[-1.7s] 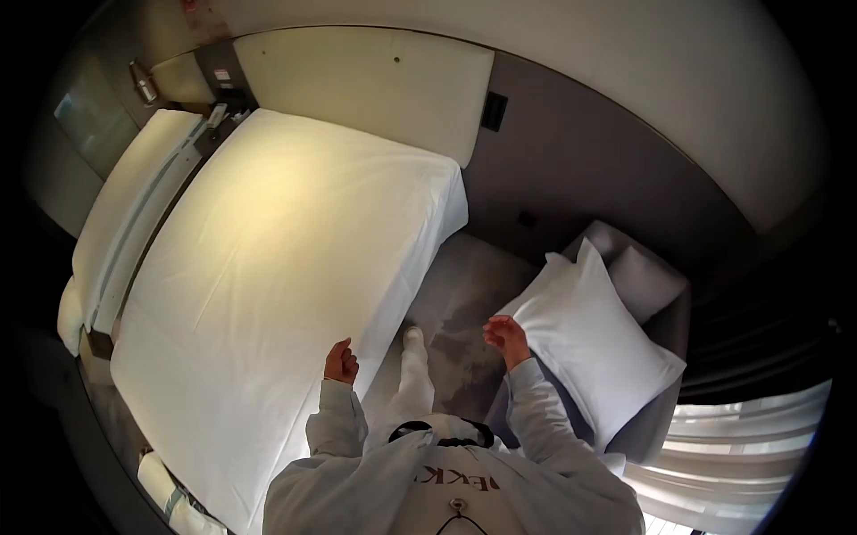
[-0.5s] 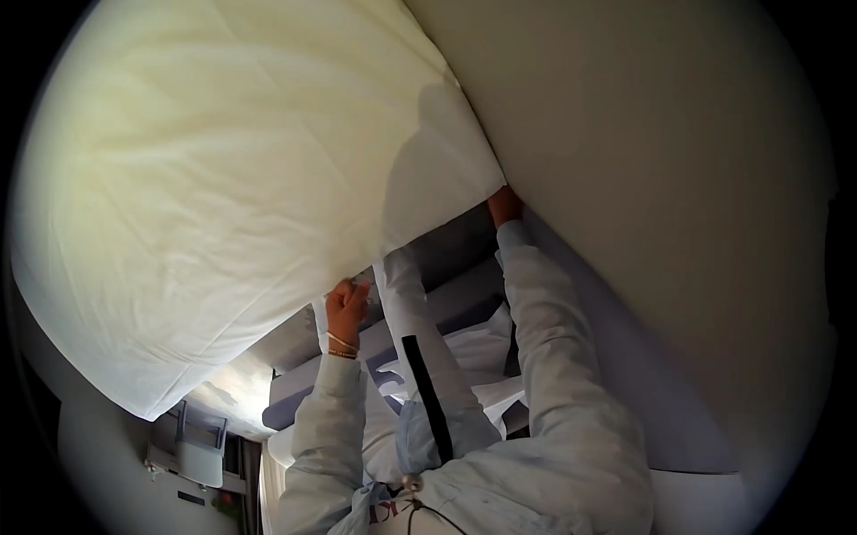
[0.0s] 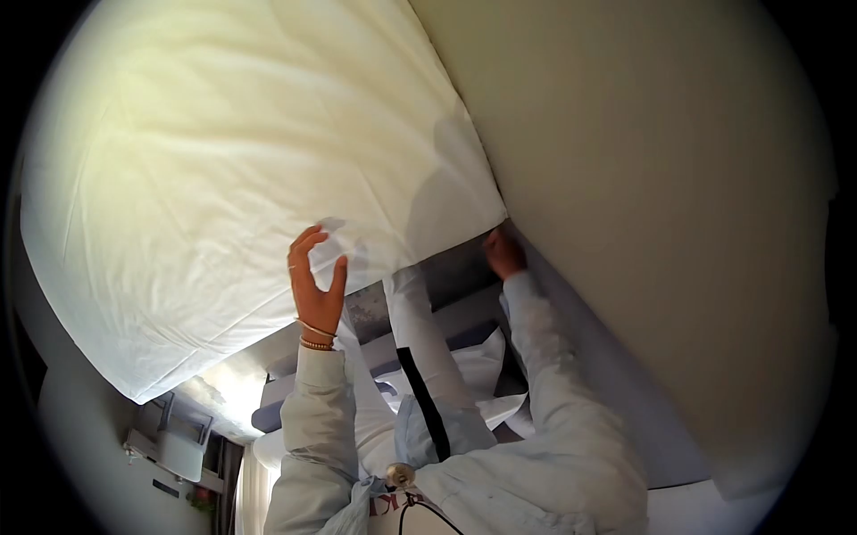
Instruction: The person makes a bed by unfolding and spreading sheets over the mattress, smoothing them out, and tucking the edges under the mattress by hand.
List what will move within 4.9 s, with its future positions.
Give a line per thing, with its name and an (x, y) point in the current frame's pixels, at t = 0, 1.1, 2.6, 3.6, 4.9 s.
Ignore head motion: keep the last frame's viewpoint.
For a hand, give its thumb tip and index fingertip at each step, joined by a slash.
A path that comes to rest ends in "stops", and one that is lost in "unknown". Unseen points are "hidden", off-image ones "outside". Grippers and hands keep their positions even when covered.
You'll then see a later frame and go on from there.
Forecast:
white bed sheet: (228, 160) (113, 235) stops
left hand: (344, 261)/(327, 241) (247, 332)/(255, 334) (331, 334)/(328, 308) (223, 405)/(230, 392) (173, 440)/(173, 433)
right hand: (487, 236)/(490, 229) (465, 262)/(469, 250) (384, 266)/(365, 239) (176, 317)/(163, 307) (130, 396)/(123, 397)

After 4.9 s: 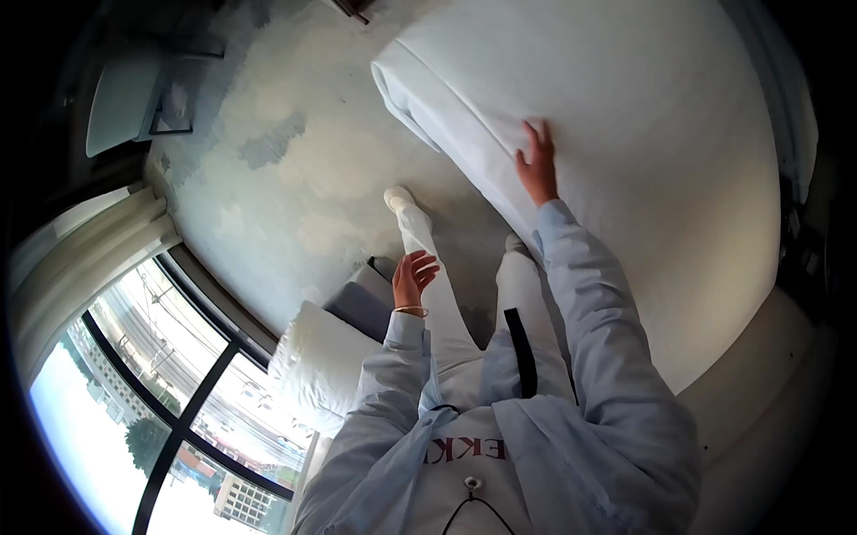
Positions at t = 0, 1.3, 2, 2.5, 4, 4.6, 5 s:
white bed sheet: (629, 147) (629, 147) (629, 147) (629, 147) (547, 30) (592, 6) (617, 15)
right hand: (521, 153)/(523, 125) outside outside outside outside outside outside

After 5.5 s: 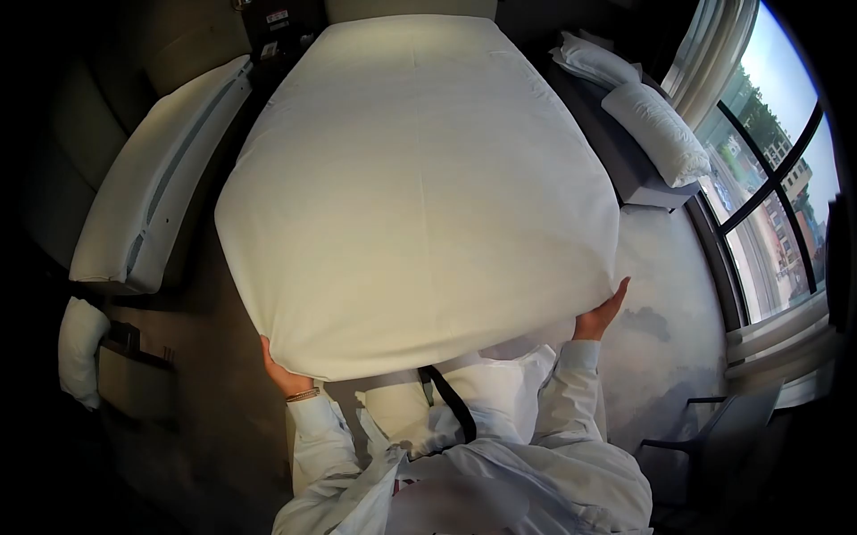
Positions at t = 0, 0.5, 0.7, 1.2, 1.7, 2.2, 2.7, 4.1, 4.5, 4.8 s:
white bed sheet: (422, 181) (418, 215) (416, 212) (426, 247) (424, 261) (419, 284) (405, 271) (396, 231) (414, 222) (421, 227)
left hand: (264, 337)/(278, 319) (270, 361)/(279, 345) (276, 361)/(286, 347) (240, 368)/(251, 349) (259, 382)/(269, 367) (263, 385)/(273, 371) (278, 382)/(286, 376) (233, 376)/(240, 367) (244, 383)/(246, 381) (267, 323)/(247, 318)
right hand: (624, 278)/(604, 261) (637, 329)/(626, 317) (631, 333)/(623, 323) (656, 328)/(651, 321) (621, 364)/(613, 357) (612, 372)/(604, 368) (564, 347)/(559, 351) (591, 349)/(581, 346) (581, 357)/(587, 354) (585, 332)/(608, 319)

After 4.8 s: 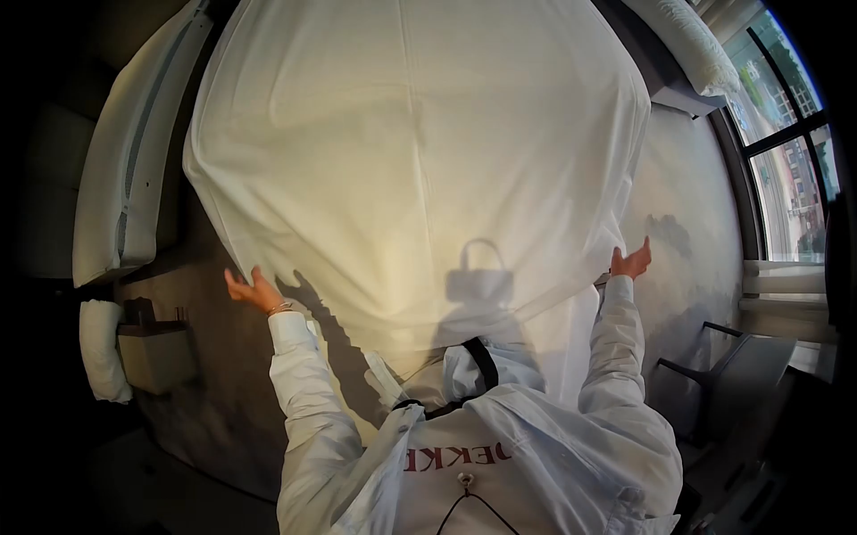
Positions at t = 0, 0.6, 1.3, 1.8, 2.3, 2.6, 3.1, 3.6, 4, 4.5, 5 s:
white bed sheet: (415, 140) (415, 140) (425, 124) (420, 104) (417, 149) (404, 155) (411, 152) (400, 76) stops
left hand: (253, 273)/(230, 274) (448, 115)/(456, 115) (374, 147)/(374, 144) (417, 142)/(428, 124) (341, 173)/(341, 162) (348, 178)/(353, 167) (357, 196)/(357, 183) (376, 158)/(385, 141) (326, 96)/(310, 78) (313, 107)/(296, 99) (208, 183)/(226, 182)
right hand: (616, 248)/(642, 238) (513, 121)/(496, 109) (559, 156)/(564, 154) (494, 115)/(480, 110) (578, 154)/(575, 144) (483, 150)/(471, 143) (454, 162)/(444, 150) (426, 136)/(405, 129) (548, 63)/(549, 42) (553, 117)/(557, 105) (341, 99)/(331, 102)

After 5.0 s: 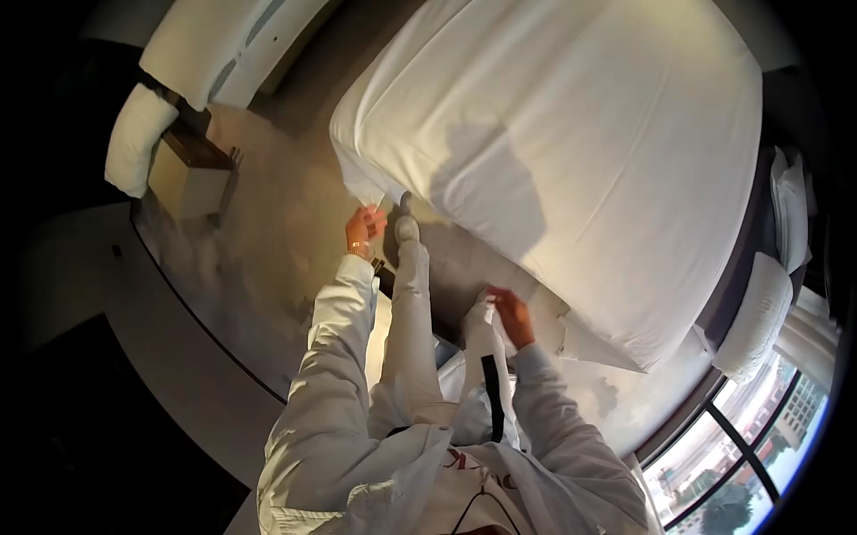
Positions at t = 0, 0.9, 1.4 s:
white bed sheet: (562, 160) (446, 69) (458, 57)
left hand: (360, 206)/(374, 208) (320, 156)/(322, 158) (273, 185)/(277, 188)
right hand: (498, 302)/(492, 293) (387, 164)/(381, 163) (363, 85)/(366, 73)

